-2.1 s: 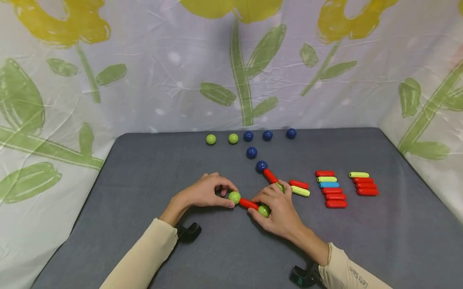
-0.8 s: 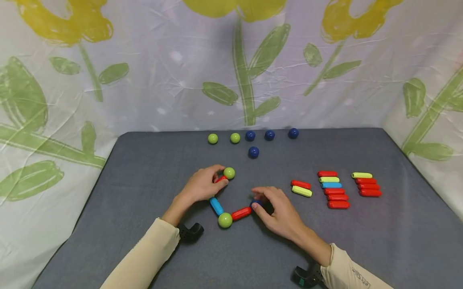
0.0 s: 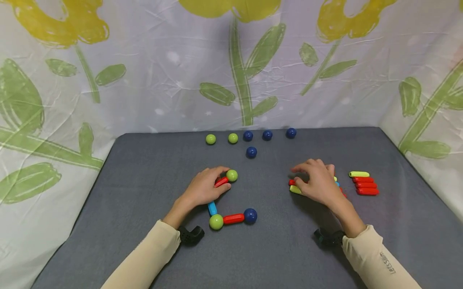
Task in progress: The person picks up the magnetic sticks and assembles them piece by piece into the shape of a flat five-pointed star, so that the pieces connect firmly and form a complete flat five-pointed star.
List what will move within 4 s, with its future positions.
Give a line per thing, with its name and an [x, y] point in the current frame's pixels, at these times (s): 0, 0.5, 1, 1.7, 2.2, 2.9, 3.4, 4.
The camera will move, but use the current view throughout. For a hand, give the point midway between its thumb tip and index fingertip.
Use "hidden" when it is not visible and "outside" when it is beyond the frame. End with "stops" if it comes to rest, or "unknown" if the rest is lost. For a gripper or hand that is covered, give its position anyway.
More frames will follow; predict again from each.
magnetic stick and ball assembly: [225, 201] [225, 203] [231, 212] [236, 216] [230, 205] [233, 205] stops
red magnetic stick: [293, 183] [293, 183] [281, 181] [258, 192] [241, 178] [233, 181] stops
left hand: [225, 177] [226, 178] [235, 185] [238, 187] [223, 178] [225, 182] stops
right hand: [287, 174] [291, 182] [277, 182] [257, 191] [247, 212] [249, 195] [251, 188] [254, 186]

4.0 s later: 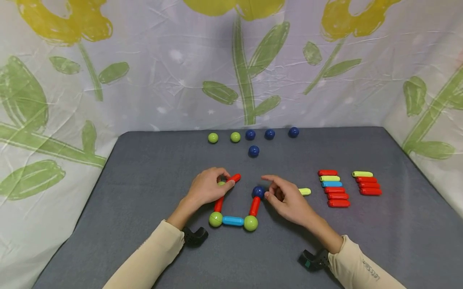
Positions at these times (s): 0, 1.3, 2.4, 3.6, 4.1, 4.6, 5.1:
dark blue magnetic ball: [254, 151] [254, 151] [254, 151] [243, 170] stops
yellow-green magnetic stick: [304, 192] [304, 192] [304, 192] [304, 192] [297, 193] [276, 185] [252, 175]
right hand: [257, 185] [264, 180] [252, 153] [245, 166] [285, 188] [270, 185] [247, 176]

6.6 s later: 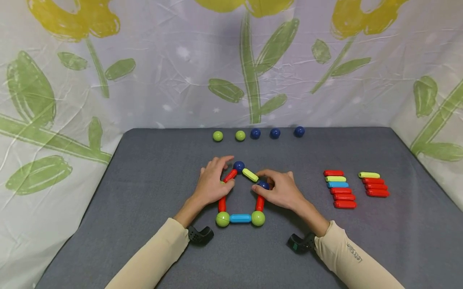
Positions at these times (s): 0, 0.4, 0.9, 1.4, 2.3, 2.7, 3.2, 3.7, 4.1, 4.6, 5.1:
red magnetic stick: [231, 176] [229, 178] [227, 182] [225, 185] [230, 181] [232, 179] [235, 178] stops
yellow-green magnetic stick: [250, 175] [246, 181] [245, 182] [244, 181] [249, 178] [252, 178] stops
left hand: [230, 169] [240, 179] [240, 179] [223, 173] [225, 183] stops
right hand: [249, 181] [243, 185] [242, 187] [246, 186] [251, 183] [251, 183] [257, 184] [258, 183] [274, 175] [313, 182] [316, 187]

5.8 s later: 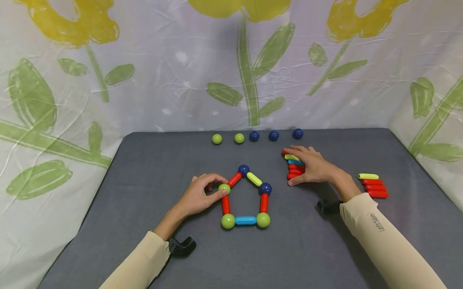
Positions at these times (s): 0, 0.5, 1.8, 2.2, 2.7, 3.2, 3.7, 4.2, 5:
magnetic stick and ball assembly: [245, 199] [242, 197] [228, 187] stops
red magnetic stick: [235, 179] [232, 177] [222, 166] stops
dark blue magnetic ball: [244, 170] [242, 168] [230, 160] [230, 160] [231, 160] stops
yellow-green magnetic stick: [254, 179] [252, 177] [239, 168] stops
red magnetic stick: [294, 177] [296, 178] [273, 193] [264, 202] stops
red magnetic stick: [295, 172] [298, 173] [298, 173] [298, 173] [298, 173] [298, 173] [294, 175] [290, 176] [262, 189]
left hand: [223, 187] [221, 185] [230, 191] [234, 206] stops
right hand: [280, 166] [287, 178] [262, 195] [253, 203] [250, 204] [250, 202] [270, 175] [281, 174] [258, 184]

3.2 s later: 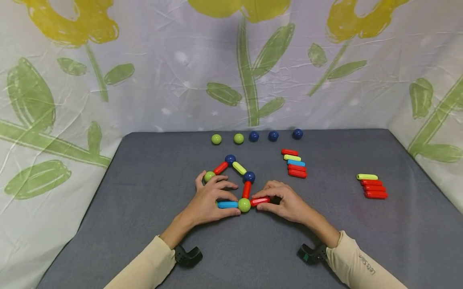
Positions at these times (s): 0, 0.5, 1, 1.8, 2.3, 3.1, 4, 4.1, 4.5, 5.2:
red magnetic stick: [297, 173] [293, 175] [289, 176] [261, 189] [263, 189] [259, 191] stops
left hand: [233, 207] [233, 207] [233, 208] [233, 209] [244, 203] [248, 206] [247, 199] [246, 199] stops
right hand: [249, 202] [269, 175] [281, 175] [257, 184] [258, 183] [254, 187] [265, 177] [272, 173] [303, 151] [292, 133]

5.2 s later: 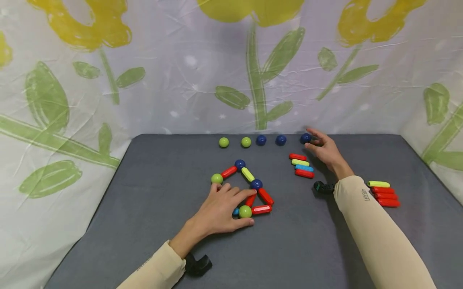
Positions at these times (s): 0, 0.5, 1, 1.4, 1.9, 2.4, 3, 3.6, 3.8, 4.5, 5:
red magnetic stick: [229, 172] [228, 172] [229, 172] [228, 171] [228, 171] [229, 171] [228, 171] [230, 170] [236, 166] [239, 169] [247, 171]
dark blue magnetic ball: [239, 165] [239, 164] [239, 165] [239, 164] [239, 165] [240, 164] [238, 164] [241, 163] [249, 162] [252, 167] [261, 172]
yellow-green magnetic stick: [247, 174] [247, 174] [247, 174] [247, 173] [247, 174] [248, 173] [247, 173] [248, 172] [253, 173] [255, 178] [259, 184]
red magnetic stick: [261, 210] [261, 209] [261, 209] [262, 208] [262, 208] [263, 209] [263, 207] [261, 208] [252, 210] [248, 217] [240, 221]
red magnetic stick: [265, 197] [265, 196] [266, 196] [266, 195] [266, 195] [267, 195] [267, 193] [267, 194] [262, 198] [260, 207] [253, 214]
dark blue magnetic ball: [306, 139] [306, 147] [315, 151] [319, 160] [298, 185] [280, 206] [279, 204] [278, 208] [268, 215] [263, 224] [250, 232]
red magnetic stick: [305, 173] [305, 173] [305, 173] [305, 173] [305, 173] [305, 173] [305, 173] [305, 173] [305, 173] [302, 180] [286, 191]
left hand: [250, 205] [249, 205] [250, 205] [250, 204] [250, 204] [251, 206] [252, 207] [241, 207] [235, 204] [239, 200] [235, 201]
right hand: [300, 137] [297, 144] [306, 149] [310, 158] [291, 184] [271, 206] [270, 203] [271, 205] [273, 204] [295, 180] [278, 191]

